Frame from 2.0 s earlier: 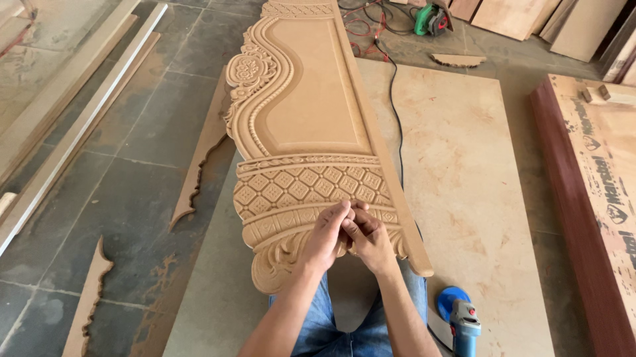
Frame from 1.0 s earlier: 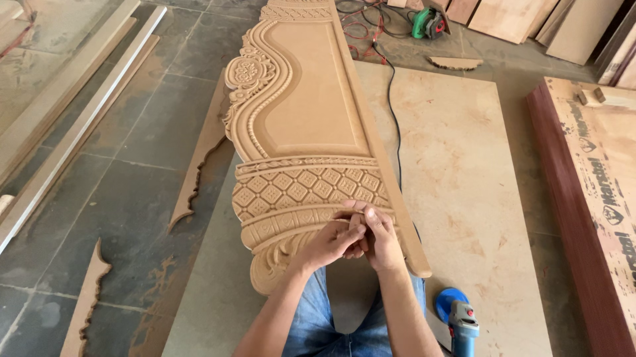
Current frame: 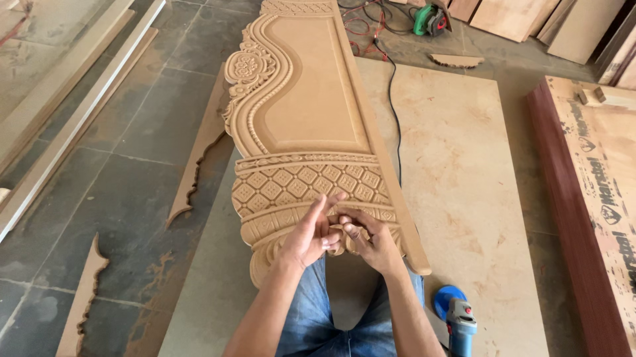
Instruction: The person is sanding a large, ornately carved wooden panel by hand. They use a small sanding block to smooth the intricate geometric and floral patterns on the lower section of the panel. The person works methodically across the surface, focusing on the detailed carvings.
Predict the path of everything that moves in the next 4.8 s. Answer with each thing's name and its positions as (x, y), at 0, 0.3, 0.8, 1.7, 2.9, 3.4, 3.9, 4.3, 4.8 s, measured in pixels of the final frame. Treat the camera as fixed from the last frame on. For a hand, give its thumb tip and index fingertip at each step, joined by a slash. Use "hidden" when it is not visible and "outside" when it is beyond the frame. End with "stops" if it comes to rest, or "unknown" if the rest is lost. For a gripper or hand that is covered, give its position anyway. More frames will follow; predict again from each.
left hand: (318, 197)/(344, 196) (321, 195)/(345, 194) (346, 203)/(355, 197) (355, 221)/(355, 211) (346, 233)/(396, 229) (368, 243)/(401, 235) (313, 209)/(339, 179) (306, 200)/(357, 189) (328, 201)/(364, 203)
right hand: (345, 226)/(342, 210) (344, 223)/(343, 212) (344, 219)/(341, 209) (363, 206)/(348, 197) (397, 220)/(348, 199) (395, 213)/(351, 211) (365, 206)/(342, 207) (358, 217)/(316, 221) (337, 235)/(315, 218)

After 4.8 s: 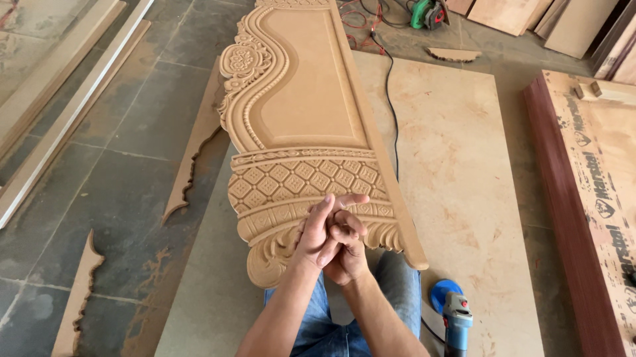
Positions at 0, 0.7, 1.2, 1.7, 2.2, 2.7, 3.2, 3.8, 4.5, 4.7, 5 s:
left hand: (326, 197)/(362, 199) (307, 191)/(343, 174) (324, 197)/(355, 185) (312, 191)/(363, 196) (325, 185)/(359, 188) (334, 203)/(338, 195) (353, 234)/(402, 231) (374, 231)/(387, 219) (343, 224)/(375, 207) (335, 216)/(375, 208) (337, 233)/(397, 228)
right hand: (335, 231)/(313, 214) (345, 216)/(335, 218) (339, 224)/(341, 218) (357, 219)/(305, 214) (339, 228)/(313, 217) (400, 199)/(364, 183) (401, 205)/(349, 194) (393, 206)/(342, 199) (414, 202)/(370, 184) (410, 210)/(352, 189) (393, 230)/(330, 220)

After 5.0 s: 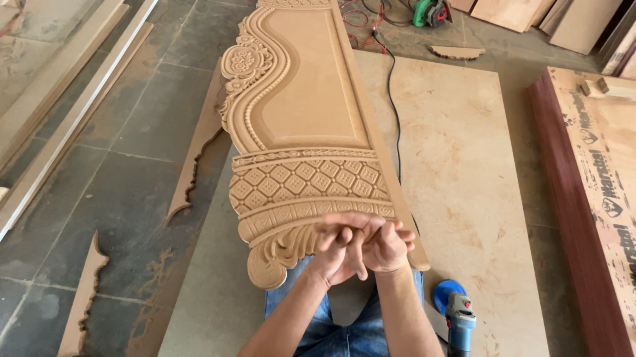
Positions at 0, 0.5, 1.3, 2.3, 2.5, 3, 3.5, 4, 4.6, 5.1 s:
left hand: (337, 233)/(399, 228) (368, 238)/(401, 245) (338, 212)/(369, 185) (339, 201)/(358, 230) (342, 208)/(355, 197) (355, 238)/(369, 208) (356, 245)/(366, 210) (356, 258)/(366, 212) (362, 225)/(355, 217) (369, 231)/(361, 233)
right hand: (394, 230)/(330, 221) (393, 225)/(355, 244) (375, 208)/(338, 197) (354, 213)/(321, 210) (356, 202)/(339, 204) (340, 220)/(337, 213) (335, 223)/(333, 221) (335, 226)/(334, 223) (330, 239)/(343, 194) (331, 243)/(348, 203)

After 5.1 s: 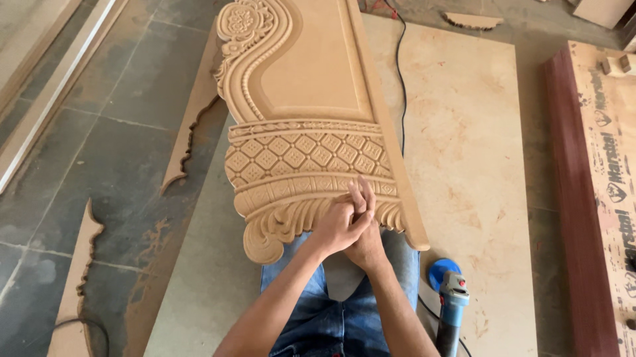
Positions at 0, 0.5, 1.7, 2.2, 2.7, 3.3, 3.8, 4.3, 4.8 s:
left hand: (372, 213)/(363, 214) (332, 208)/(326, 194) (316, 229)/(323, 203) (305, 227)/(320, 200) (300, 234)/(312, 189) (319, 205)/(303, 175) (313, 196)/(298, 173) (310, 193)/(299, 173) (309, 191)/(300, 173)
right hand: (331, 224)/(352, 183) (356, 212)/(363, 189) (370, 217)/(354, 190) (373, 216)/(352, 190) (368, 222)/(348, 192) (337, 202)/(345, 177) (333, 197)/(342, 173) stops

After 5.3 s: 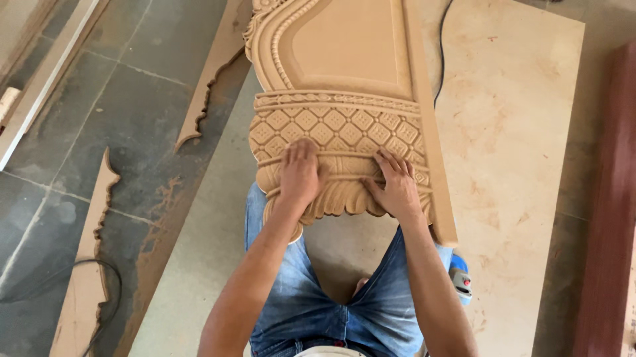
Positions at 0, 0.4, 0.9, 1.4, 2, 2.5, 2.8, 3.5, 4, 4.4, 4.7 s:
small sanding block: hidden hidden hidden hidden hidden hidden hidden hidden hidden (352, 184) (336, 182)
left hand: (323, 164)/(310, 143) (322, 167)/(321, 151) (323, 166)/(318, 148) (323, 166)/(318, 148) (322, 167)/(317, 149) (334, 174)/(332, 162) (329, 169)/(320, 145) (326, 169)/(320, 148) (327, 170)/(321, 147) (321, 168)/(321, 149) (316, 168)/(321, 149)
right hand: (362, 179)/(376, 154) (363, 180)/(376, 154) (364, 179)/(377, 156) (366, 178)/(378, 156) (366, 179)/(379, 158) (356, 186)/(359, 162) (360, 171)/(377, 148) (352, 162)/(361, 138) (359, 207)/(350, 185) (350, 188)/(346, 171) (336, 184)/(331, 175)

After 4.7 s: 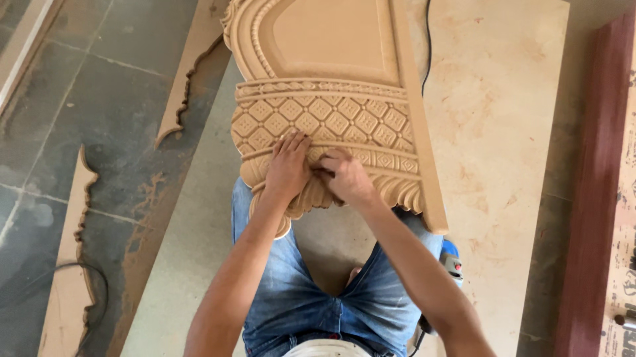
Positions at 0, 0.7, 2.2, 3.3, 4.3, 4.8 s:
large carved wooden panel: (324, 59) (321, 59) (322, 59) (308, 70) stops
small sanding block: (324, 172) (294, 175) (285, 177) (279, 180) (302, 175) (361, 173)
left hand: (303, 157)/(307, 137) (274, 146)/(283, 133) (269, 143)/(277, 134) (274, 222)/(275, 214) (302, 219)/(302, 200) (317, 217)/(317, 195)
right hand: (324, 173)/(319, 164) (285, 181)/(281, 175) (283, 181)/(271, 176) (269, 183)/(265, 178) (293, 177)/(291, 173) (349, 173)/(349, 168)

